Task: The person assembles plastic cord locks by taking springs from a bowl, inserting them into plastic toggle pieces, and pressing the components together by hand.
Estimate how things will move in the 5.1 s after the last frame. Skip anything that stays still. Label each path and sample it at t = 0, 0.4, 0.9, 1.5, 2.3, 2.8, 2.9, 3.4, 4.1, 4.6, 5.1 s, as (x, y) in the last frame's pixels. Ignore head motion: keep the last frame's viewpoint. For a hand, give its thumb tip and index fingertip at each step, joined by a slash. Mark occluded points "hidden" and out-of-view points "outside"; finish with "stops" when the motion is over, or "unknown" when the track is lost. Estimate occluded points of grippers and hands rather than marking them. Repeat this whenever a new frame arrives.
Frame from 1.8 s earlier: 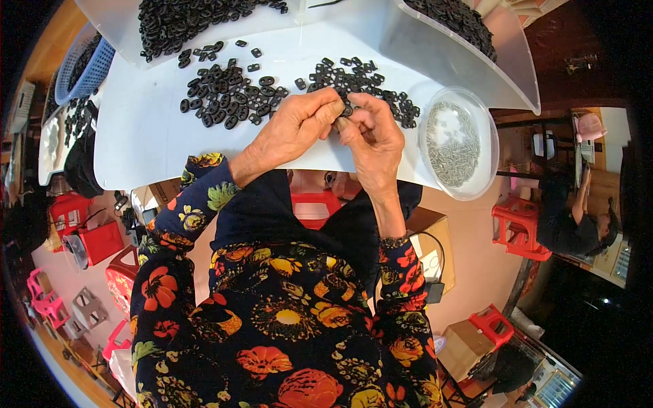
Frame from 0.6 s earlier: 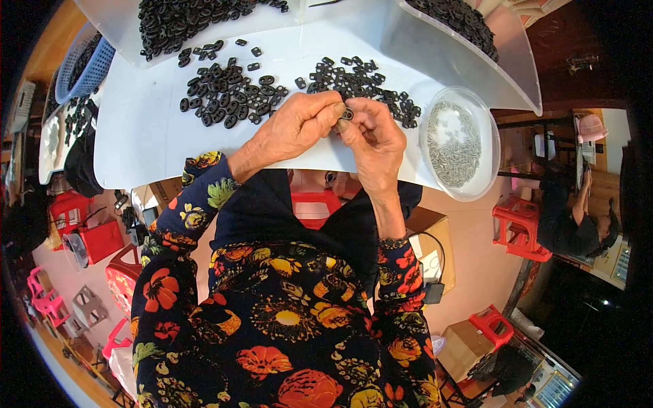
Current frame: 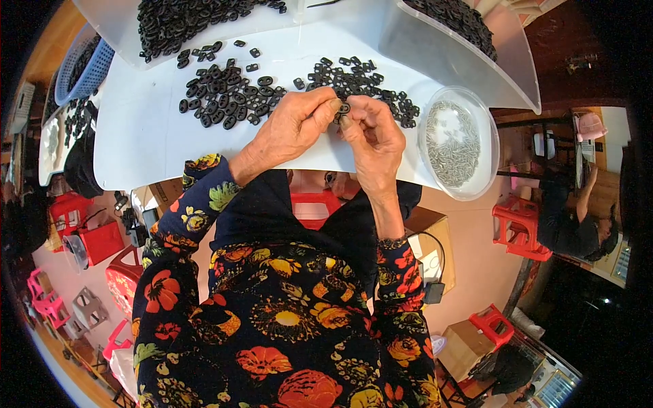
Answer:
black plastic cord lock: (343, 110) (345, 110) (344, 115) (345, 118) (348, 113) (348, 116) (349, 116) (360, 109) hidden hidden hidden
small black toggle plunger: hidden hidden hidden hidden hidden hidden hidden hidden hidden (305, 84) (326, 111)
left hand: (337, 106)/(328, 116) (339, 108)/(327, 119) (339, 105)/(324, 119) (341, 109)/(323, 122) (342, 107)/(327, 121) (345, 108)/(337, 123) (345, 109)/(334, 123) (343, 119)/(332, 126) (346, 148)/(337, 148) (345, 153)/(341, 153) (316, 106)/(330, 116)
right hand: (342, 121)/(350, 101) (339, 123)/(349, 101) (330, 128)/(341, 107) (333, 123)/(347, 114) (343, 118)/(348, 110) (360, 111)/(348, 105) (359, 112)/(350, 105) (376, 103)/(371, 95) (301, 71)/(296, 61) (314, 82)/(307, 72) (338, 109)/(334, 102)

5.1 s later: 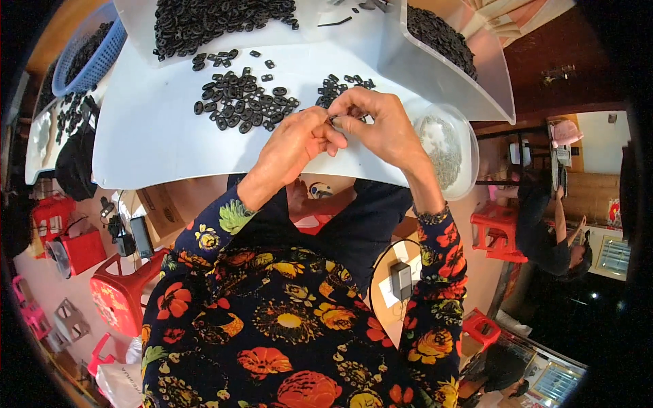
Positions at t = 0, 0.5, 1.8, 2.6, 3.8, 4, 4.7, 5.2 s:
small black toggle plunger: (332, 120) (344, 123) (337, 137) (340, 140) (347, 137) stops
left hand: (323, 116)/(334, 125) (340, 122)/(346, 118) (333, 133)/(336, 136) (336, 139)/(339, 138) (340, 136)/(345, 135) (339, 136)/(344, 137) (340, 145)/(341, 146) (342, 142)/(343, 141)
right hand: (343, 119)/(339, 113) (362, 127)/(360, 121) (444, 137)/(442, 138) (443, 138)/(442, 138) (367, 145)/(364, 140) (362, 138)/(359, 134) (356, 139)/(358, 129) (357, 135)/(356, 132)

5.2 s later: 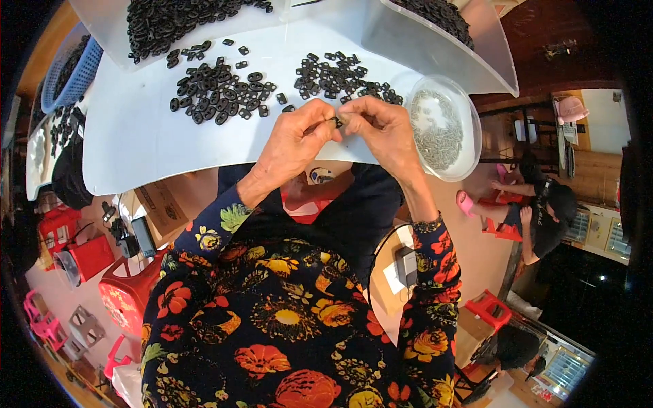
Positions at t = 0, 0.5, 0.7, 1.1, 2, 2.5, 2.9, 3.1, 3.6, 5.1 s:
small black toggle plunger: (337, 122) (337, 121) (337, 123) (339, 121) (343, 113) (344, 115) (349, 112) (351, 111) (348, 118) (342, 107)
black oval cord lock housing: hidden hidden hidden hidden hidden hidden (319, 96) (335, 106) (341, 116) (338, 109)
left hand: (330, 125)/(332, 124) (328, 126)/(330, 124) (328, 128)/(332, 123) (328, 124)/(332, 121) (246, 69)/(252, 62) (259, 75)/(264, 64) (307, 88)/(319, 95) (328, 109)/(333, 111) (337, 114)/(340, 117) (331, 101)/(326, 109)
right hand: (346, 116)/(344, 113) (343, 112)/(345, 119) (341, 111)/(341, 117) (342, 112)/(343, 116) (343, 117)/(344, 112) (343, 118)/(344, 114) (353, 112)/(351, 111) (356, 110)/(351, 108) (353, 114)/(349, 111) (342, 118)/(348, 101)

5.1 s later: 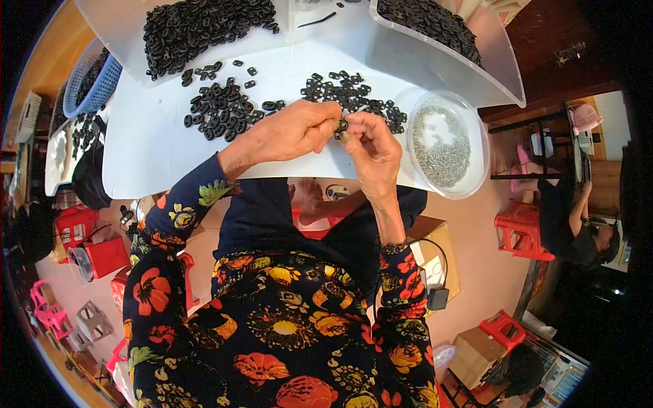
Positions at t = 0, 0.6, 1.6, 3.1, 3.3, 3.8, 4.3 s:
left hand: (332, 120)/(328, 128) (342, 122)/(337, 135) (339, 119)/(334, 133) (342, 125)/(329, 137) (342, 125)/(329, 138) (342, 120)/(336, 134) (347, 125)/(338, 138)
right hand: (344, 136)/(349, 119) (344, 137)/(352, 117) (348, 135)/(354, 113) (338, 138)/(350, 128) (340, 137)/(350, 129) (357, 125)/(349, 118) (354, 127)/(350, 119)

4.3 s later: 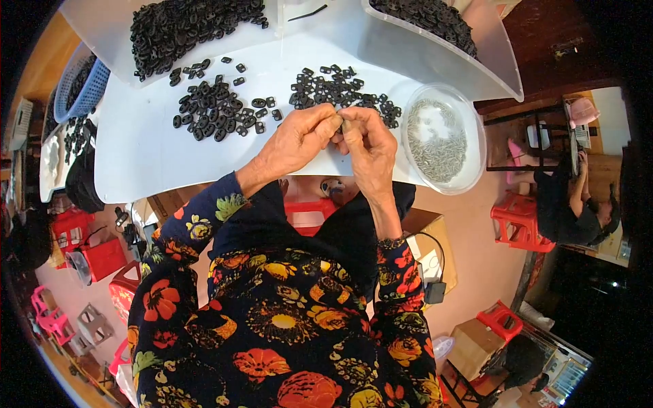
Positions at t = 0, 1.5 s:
left hand: (339, 121)/(331, 134) (328, 172)/(304, 171)
right hand: (346, 123)/(343, 114) (349, 132)/(340, 128)

